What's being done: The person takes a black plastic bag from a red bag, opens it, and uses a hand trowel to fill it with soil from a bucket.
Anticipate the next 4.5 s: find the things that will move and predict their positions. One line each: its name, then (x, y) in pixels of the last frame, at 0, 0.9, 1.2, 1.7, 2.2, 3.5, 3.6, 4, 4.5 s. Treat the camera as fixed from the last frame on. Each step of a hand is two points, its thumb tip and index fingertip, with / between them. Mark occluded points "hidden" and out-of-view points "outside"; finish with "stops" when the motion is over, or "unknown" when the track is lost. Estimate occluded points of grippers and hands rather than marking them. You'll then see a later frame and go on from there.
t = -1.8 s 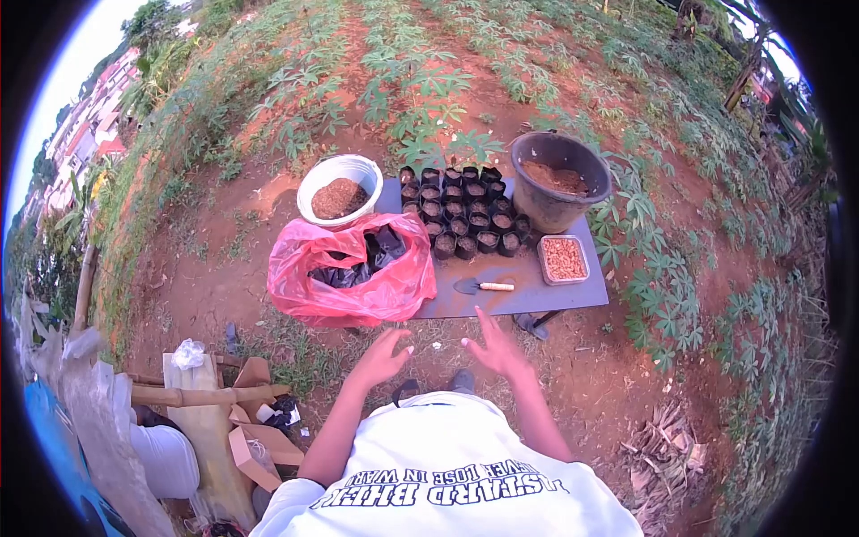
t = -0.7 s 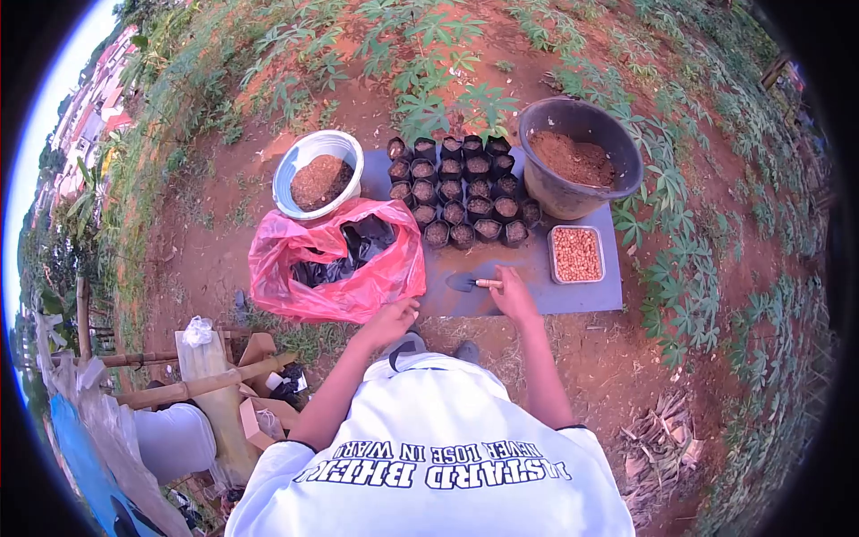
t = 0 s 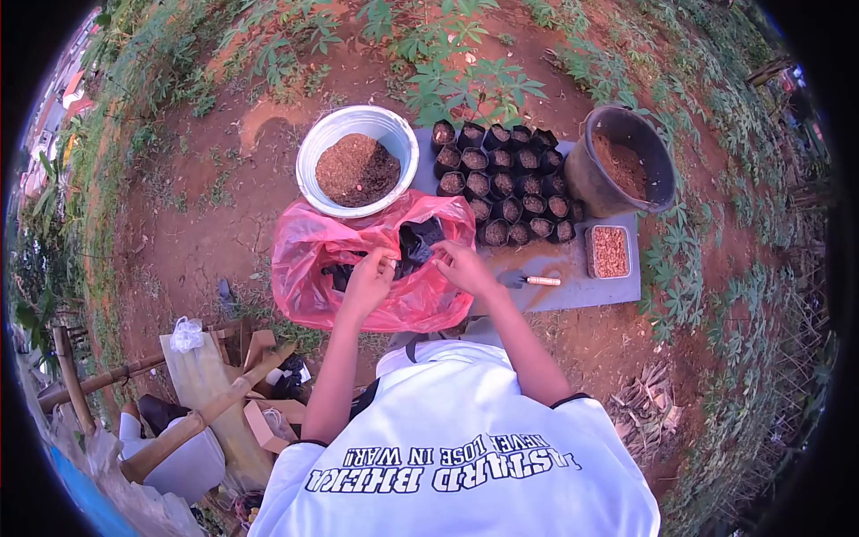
small black plastic planting bag: (425, 236) (421, 237) (428, 236) (454, 235) (533, 273) (602, 266) (605, 266) (593, 262) (583, 269)
left hand: (393, 264)/(394, 257) (405, 270)/(405, 260) (403, 275)/(405, 265) (416, 265)/(415, 250) (502, 259)/(511, 263) (600, 266)/(601, 262) (601, 266)/(601, 262) (575, 255)/(571, 260) (561, 260)/(559, 269)
right hand: (435, 263)/(435, 248) (430, 235)/(434, 230) (441, 237)/(445, 234) (467, 251)/(470, 248) (554, 293)/(555, 288) (594, 262)/(594, 268) (599, 262)/(597, 266) (591, 278)/(590, 271) (592, 283)/(592, 284)

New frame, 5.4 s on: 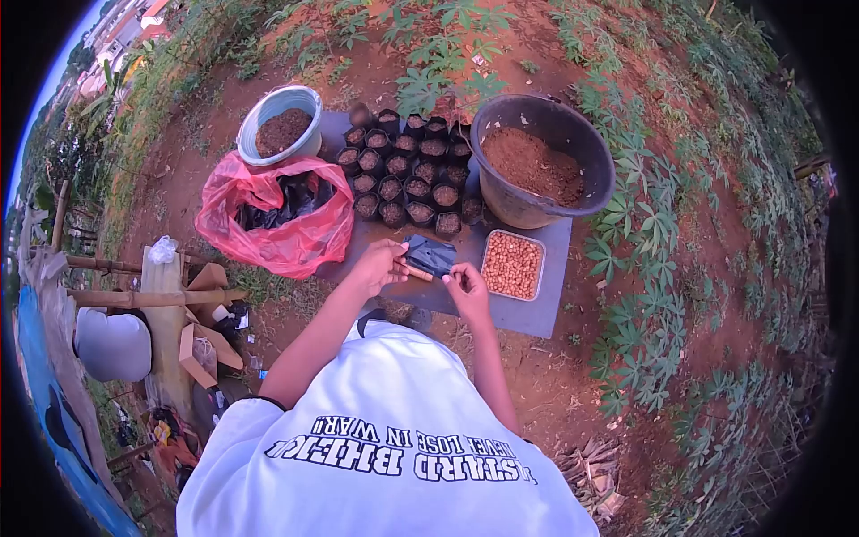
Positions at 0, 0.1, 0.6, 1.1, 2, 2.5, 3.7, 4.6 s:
small black plastic planting bag: (429, 255) (424, 252) (379, 241) (342, 234) (356, 244) (392, 271) (330, 230) (300, 190)
hand trowel with wooden handle: (409, 270) (409, 270) (409, 270) (409, 270) (409, 270) (409, 270) (398, 266) (393, 288)
left hand: (405, 244)/(403, 250) (399, 242)/(397, 248) (353, 236)/(350, 239) (312, 227)/(310, 227) (331, 246)/(332, 232) (365, 274)/(364, 267) (298, 238)/(305, 237) (273, 192)/(281, 195)
right hand: (443, 277)/(449, 276) (439, 273)/(446, 271) (403, 256)/(406, 256) (376, 229)/(370, 240) (375, 241)/(378, 250) (411, 267)/(414, 274) (412, 276)/(415, 259) (387, 301)/(392, 305)

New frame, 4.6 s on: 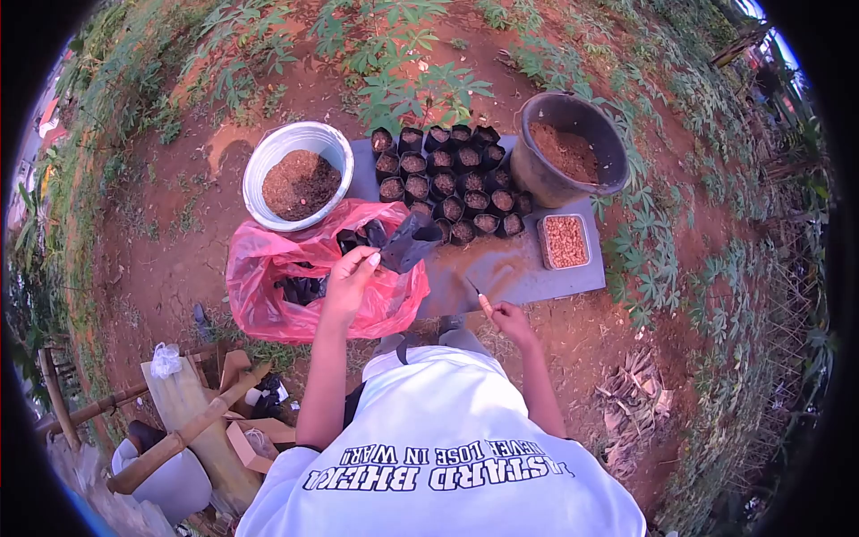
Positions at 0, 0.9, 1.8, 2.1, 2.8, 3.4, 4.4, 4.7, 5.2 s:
small black plastic planting bag: (408, 244) (517, 213) (543, 214) (547, 221) (554, 218) (567, 211) (551, 207) (518, 209) (526, 203)
hand trowel with wooden handle: (482, 299) (577, 227) (593, 146) (570, 134) (563, 147) (558, 158) (563, 159) (576, 159) (609, 164)
left hand: (374, 257)/(382, 257) (504, 231)/(507, 231) (536, 238)/(539, 236) (538, 243)/(541, 241) (546, 237)/(548, 236) (559, 229)/(561, 228) (543, 229)/(545, 226) (507, 235)/(511, 231) (503, 221)/(504, 216)
right hand: (488, 313)/(490, 314) (586, 255)/(586, 245) (609, 157)/(606, 149) (583, 146)/(578, 134) (576, 155)/(571, 148) (578, 162)/(568, 156) (582, 158)/(575, 155) (595, 161)/(587, 157) (628, 174)/(623, 168)

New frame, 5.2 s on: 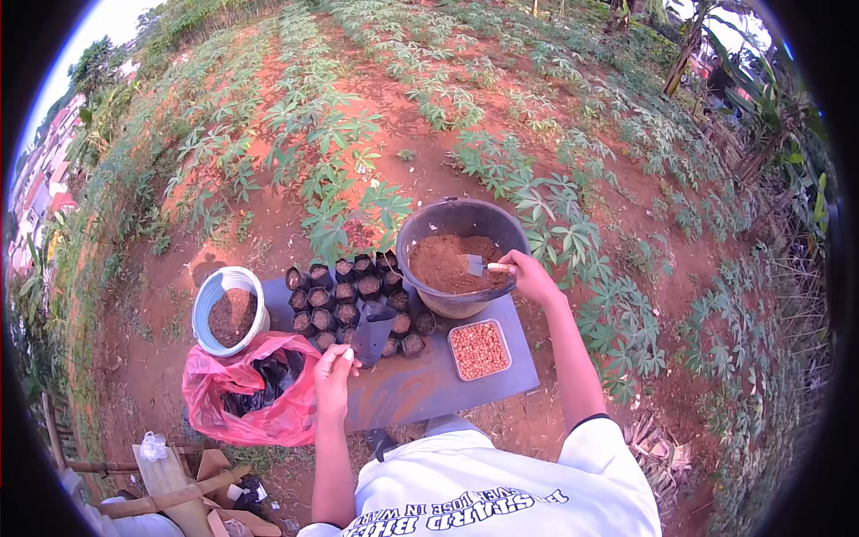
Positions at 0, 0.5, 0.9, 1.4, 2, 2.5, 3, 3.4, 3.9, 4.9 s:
small black plastic planting bag: (372, 333) (431, 294) (474, 271) (491, 272) (490, 273) (470, 272) (465, 266) (467, 269) (474, 271) (499, 280)
hand trowel with wooden handle: (486, 266) (505, 257) (527, 247) (541, 248) (521, 251) (491, 252) (486, 244) (505, 237) (516, 252) (503, 260)
left hand: (347, 352)/(351, 348) (411, 312)/(413, 309) (454, 289)/(454, 285) (473, 290)/(472, 287) (473, 295)/(472, 293) (447, 293)/(448, 290) (440, 281)/(441, 280) (439, 277)/(442, 276) (446, 280)/(449, 277) (486, 291)/(477, 285)
right hand: (512, 269)/(506, 264) (531, 255)/(524, 250) (554, 247)/(544, 240) (566, 247)/(556, 240) (551, 242)/(534, 236) (523, 242)/(504, 239) (520, 239)/(501, 233) (545, 239)/(527, 227) (516, 269)/(516, 272) (513, 274)/(519, 276)

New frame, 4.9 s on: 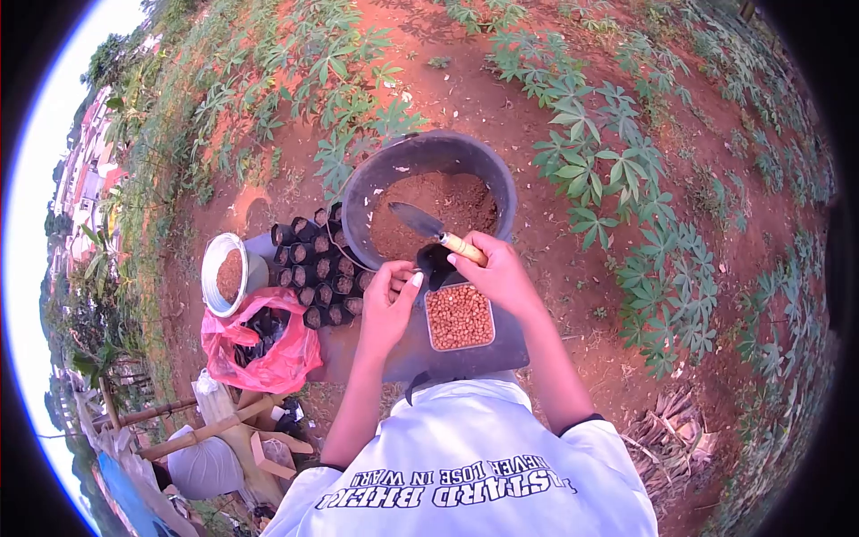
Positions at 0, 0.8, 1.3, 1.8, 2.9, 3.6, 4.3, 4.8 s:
small black plastic planting bag: (436, 263) (398, 274) (335, 292) (342, 313) (364, 334) (341, 341) (342, 329) (347, 294)
hand trowel with wooden handle: (442, 236) (409, 248) (401, 232) (422, 208) (416, 221) (422, 228) (420, 223) (432, 214)
left hand: (418, 278)/(412, 267) (385, 280)/(378, 289) (319, 287)/(312, 297) (326, 312)/(321, 321) (349, 330)/(345, 339) (325, 339)/(322, 347) (325, 326)/(324, 336) (327, 293)/(326, 305)
right hand: (452, 259)/(468, 259) (417, 268)/(430, 267) (418, 256)/(427, 246) (450, 212)/(447, 202) (440, 231)/(439, 218) (447, 228)/(438, 215) (448, 224)/(442, 214) (473, 217)/(463, 206)

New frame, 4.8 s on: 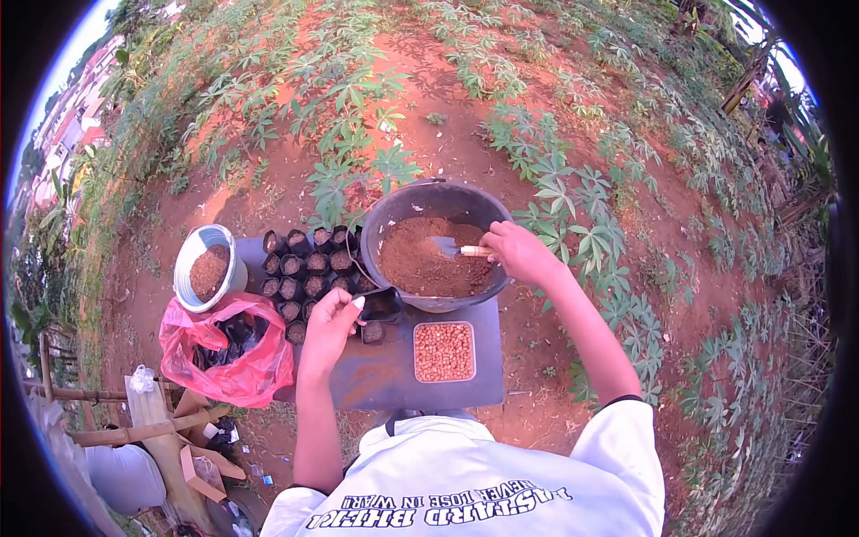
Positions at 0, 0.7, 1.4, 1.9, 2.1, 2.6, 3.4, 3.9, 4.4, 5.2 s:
small black plastic planting bag: (380, 305) (446, 280) (416, 288) (340, 306) (309, 310) (302, 319) (351, 317) (387, 305) (377, 317) (343, 309)
hand trowel with wooden handle: (459, 250) (530, 259) (473, 297) (374, 312) (333, 314) (302, 322) (486, 318) (468, 293) (466, 244) (440, 228)
left hand: (361, 301)/(355, 312) (427, 280)/(425, 289) (400, 290)/(399, 299) (335, 314)/(331, 320) (305, 321)/(300, 325) (288, 316)/(286, 323) (329, 315)/(330, 324) (364, 309)/(365, 317) (354, 322)/(358, 327) (320, 311)/(321, 319)
right hand: (494, 258)/(488, 248) (566, 271)/(561, 257) (516, 307)/(510, 293) (417, 324)/(411, 312) (375, 321)/(369, 311) (316, 322)/(321, 310) (524, 331)/(510, 326) (506, 308)/(484, 302) (487, 263)/(484, 251) (459, 244)/(454, 230)

